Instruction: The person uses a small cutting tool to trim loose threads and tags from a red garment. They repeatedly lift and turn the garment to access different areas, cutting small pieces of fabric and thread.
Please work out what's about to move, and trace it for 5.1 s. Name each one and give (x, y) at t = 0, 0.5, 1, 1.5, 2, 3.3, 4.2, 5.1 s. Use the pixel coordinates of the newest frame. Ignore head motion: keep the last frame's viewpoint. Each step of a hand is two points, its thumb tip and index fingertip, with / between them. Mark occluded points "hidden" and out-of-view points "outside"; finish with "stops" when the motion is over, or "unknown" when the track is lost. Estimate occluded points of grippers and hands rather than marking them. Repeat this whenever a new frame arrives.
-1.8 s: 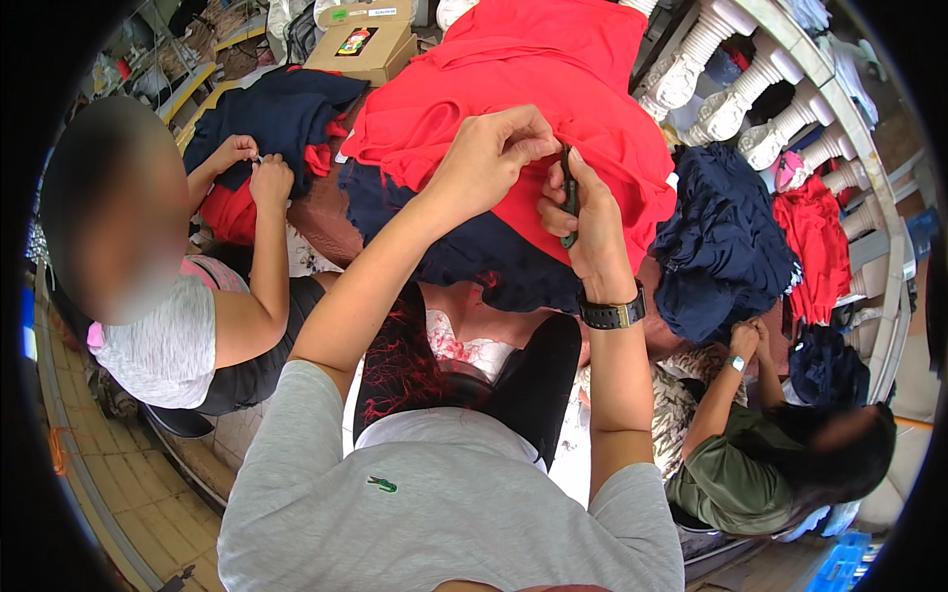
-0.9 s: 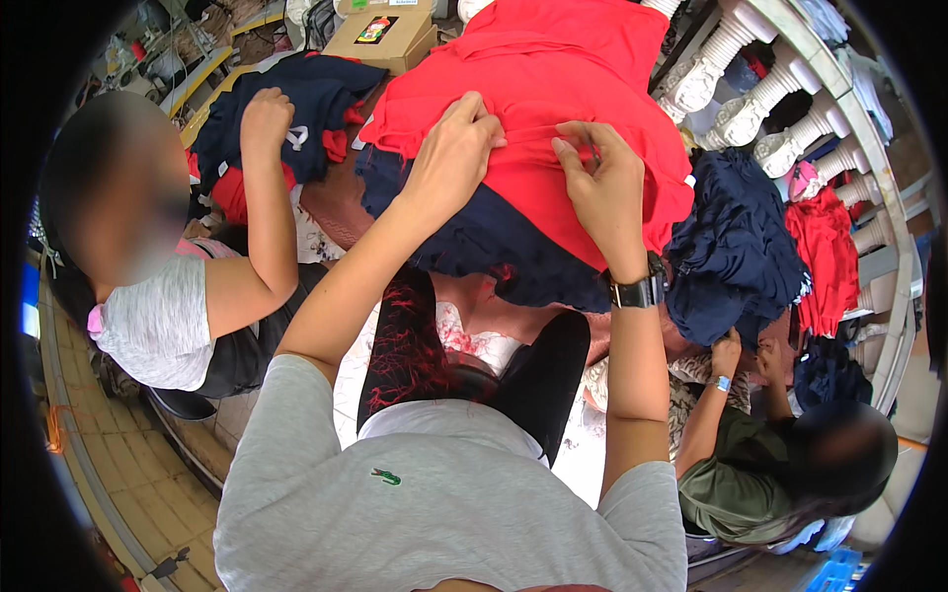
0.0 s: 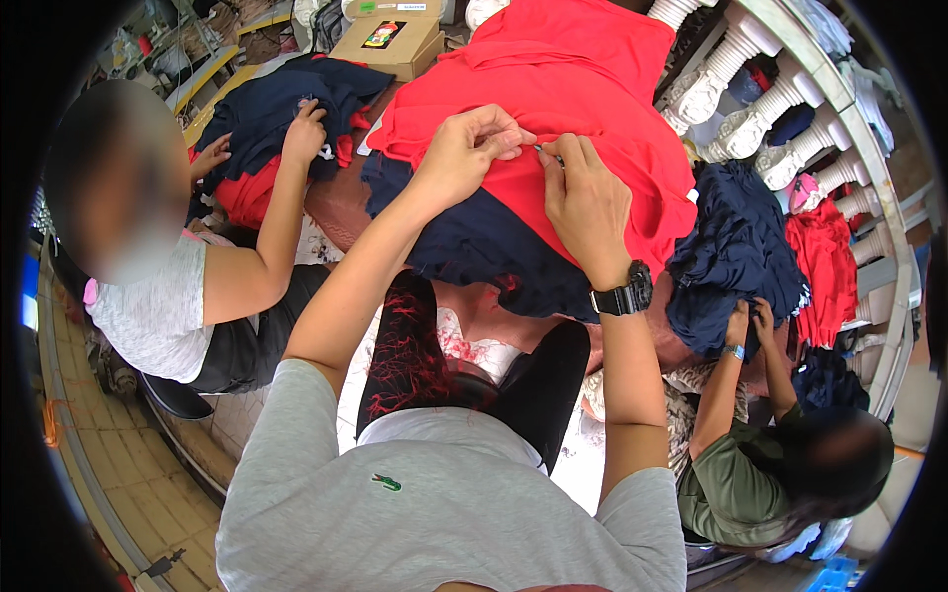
red polo shirt: (545, 127) (532, 133) (542, 136) (545, 152) stops
black thread snips: (554, 158) (620, 167) (637, 144) (589, 222) (580, 244) (581, 265) (547, 259) (591, 252)
left hand: (517, 131)/(518, 140) (437, 224)/(417, 198) (478, 167)/(463, 146) (499, 201)/(496, 148) (542, 215)/(535, 196) (533, 229)/(529, 215) (531, 224)/(527, 226) (500, 267)/(495, 254)
right hand: (548, 156)/(559, 158) (581, 150)/(610, 132) (613, 125)/(622, 107) (562, 188)/(548, 193) (557, 217)/(545, 215) (551, 235)/(557, 226) (555, 230)/(533, 270) (539, 232)/(554, 223)

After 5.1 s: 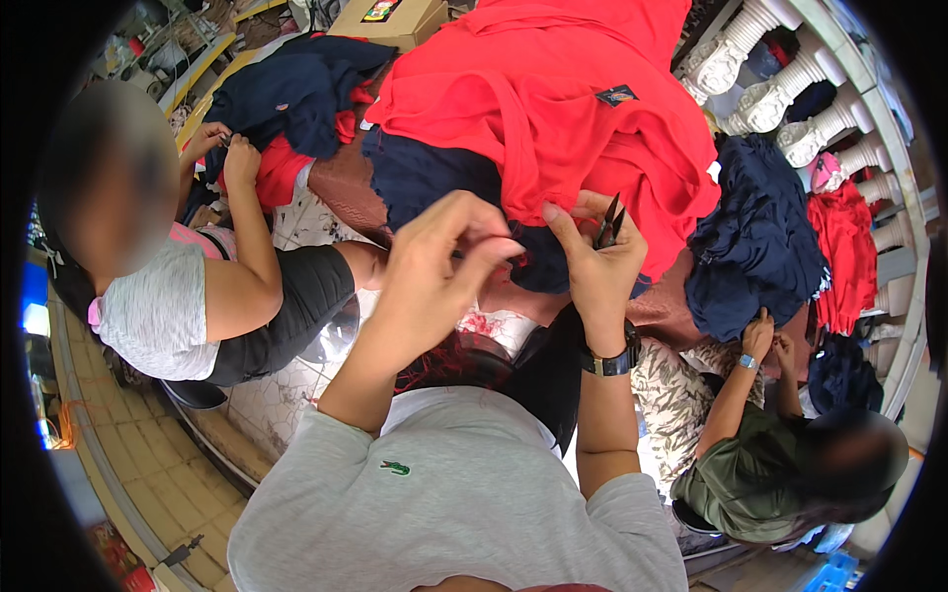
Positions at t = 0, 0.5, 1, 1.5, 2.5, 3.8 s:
black thread snips: (607, 231) (597, 226) (592, 230) (548, 223) (612, 210) (545, 226)
left hand: (507, 248)/(502, 234) (542, 200)/(530, 188) (531, 188)/(530, 189) (529, 188)/(527, 194) (564, 222)/(541, 192) (532, 188)/(534, 196)
right hand: (551, 209)/(567, 199) (569, 210)/(561, 204) (560, 198)/(548, 202) (557, 209)/(538, 246) (573, 193)/(567, 175) (559, 198)/(539, 237)

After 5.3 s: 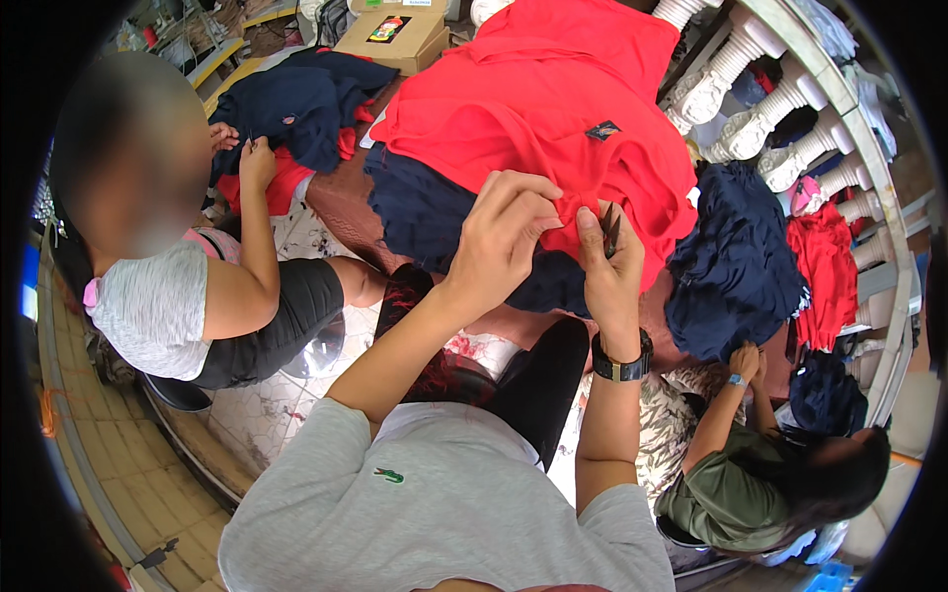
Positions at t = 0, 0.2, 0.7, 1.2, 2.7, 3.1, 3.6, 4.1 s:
black thread snips: (609, 234) (608, 233) (607, 244) (613, 246) (631, 265) (636, 236) (617, 228) (613, 234)
left hand: (552, 208)/(544, 209) (555, 209)/(550, 204) (561, 209)/(559, 211) (573, 215)/(573, 213) (533, 284)/(523, 270) (579, 250)/(569, 203) (568, 206)/(561, 180) (560, 206)/(554, 201)
right hand: (580, 212)/(576, 212) (579, 220)/(592, 199) (581, 228)/(598, 203) (589, 226)/(602, 208) (605, 238)/(612, 237) (613, 201)/(612, 220) (601, 190)/(603, 233) (600, 199)/(602, 242)

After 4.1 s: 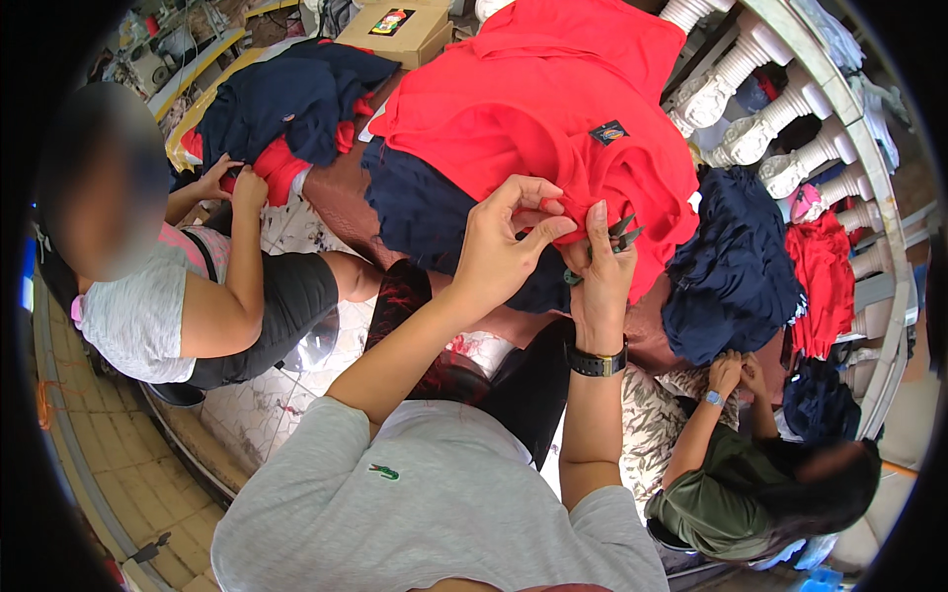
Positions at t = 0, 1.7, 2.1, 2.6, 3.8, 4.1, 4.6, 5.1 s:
black thread snips: (612, 241) (610, 262) (635, 251) (615, 233) (595, 183) (578, 187) (580, 204) (556, 241)
left hand: (559, 211)/(553, 205) (552, 246)/(542, 221) (578, 218)/(585, 176) (508, 187)/(514, 124) (506, 171)/(508, 165) (498, 159)/(498, 160) (512, 198)/(509, 189) (519, 192)/(522, 196)
right hand: (600, 205)/(600, 249) (607, 235)/(595, 253) (599, 235)/(625, 206) (567, 210)/(596, 182) (548, 171)/(551, 162) (546, 178)/(537, 185) (549, 191)/(545, 193) (561, 226)/(524, 232)

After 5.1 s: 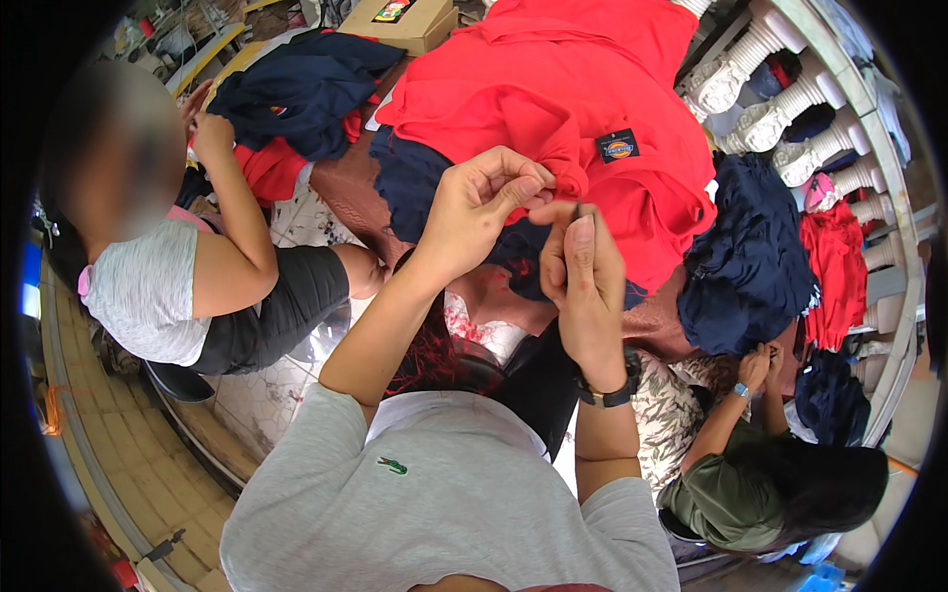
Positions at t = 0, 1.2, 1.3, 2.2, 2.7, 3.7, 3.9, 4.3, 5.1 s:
red polo shirt: (563, 139) (566, 142) (566, 140) (589, 129) (571, 131) (568, 130) (565, 135) (565, 128) (581, 134)
black thread snips: (576, 229) (592, 235) (619, 240) (583, 245) (641, 258) (720, 243) (733, 220) (543, 122) (796, 170)
left hand: (536, 178)/(539, 183) (534, 206)/(526, 165) (528, 204)/(544, 170) (464, 103)/(441, 4) (393, 96)/(412, 51) (485, 194)/(490, 151) (437, 158)/(421, 132) (430, 96)/(427, 84) (416, 63)/(413, 29)
right hand: (581, 214)/(542, 220) (554, 225)/(559, 204) (582, 216)/(581, 186) (527, 211)/(530, 211) (602, 229)/(617, 223) (707, 195)/(717, 202) (725, 187)/(739, 191) (543, 138)/(546, 103) (776, 118)/(772, 118)

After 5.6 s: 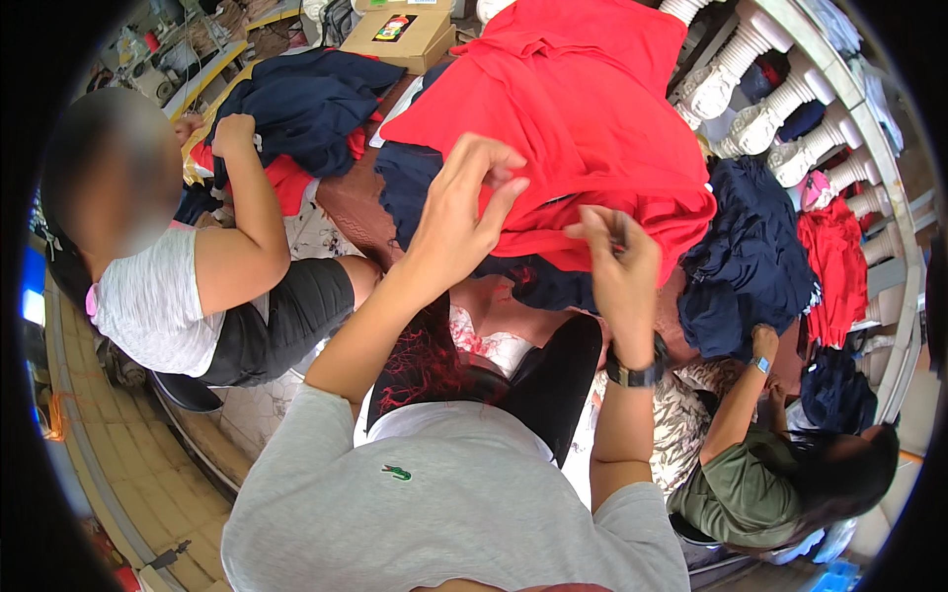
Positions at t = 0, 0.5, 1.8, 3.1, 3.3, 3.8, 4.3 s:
red polo shirt: (563, 163) (566, 161) (562, 159) (552, 160) (551, 160) stops
black thread snips: (615, 244) (600, 212) (603, 245) (567, 151) (572, 150) (569, 145) (616, 135)
left hand: (524, 187)/(518, 161) (544, 155)/(542, 157) (533, 148)/(505, 123) (522, 147)/(525, 154) (522, 146)/(524, 152) (516, 143)/(522, 150) (501, 195)/(499, 187)
right hand: (592, 213)/(585, 215) (573, 185)/(573, 198) (582, 221)/(579, 229) (558, 154)/(555, 149) (561, 153)/(557, 146) (558, 151)/(560, 143) (577, 144)/(598, 139)

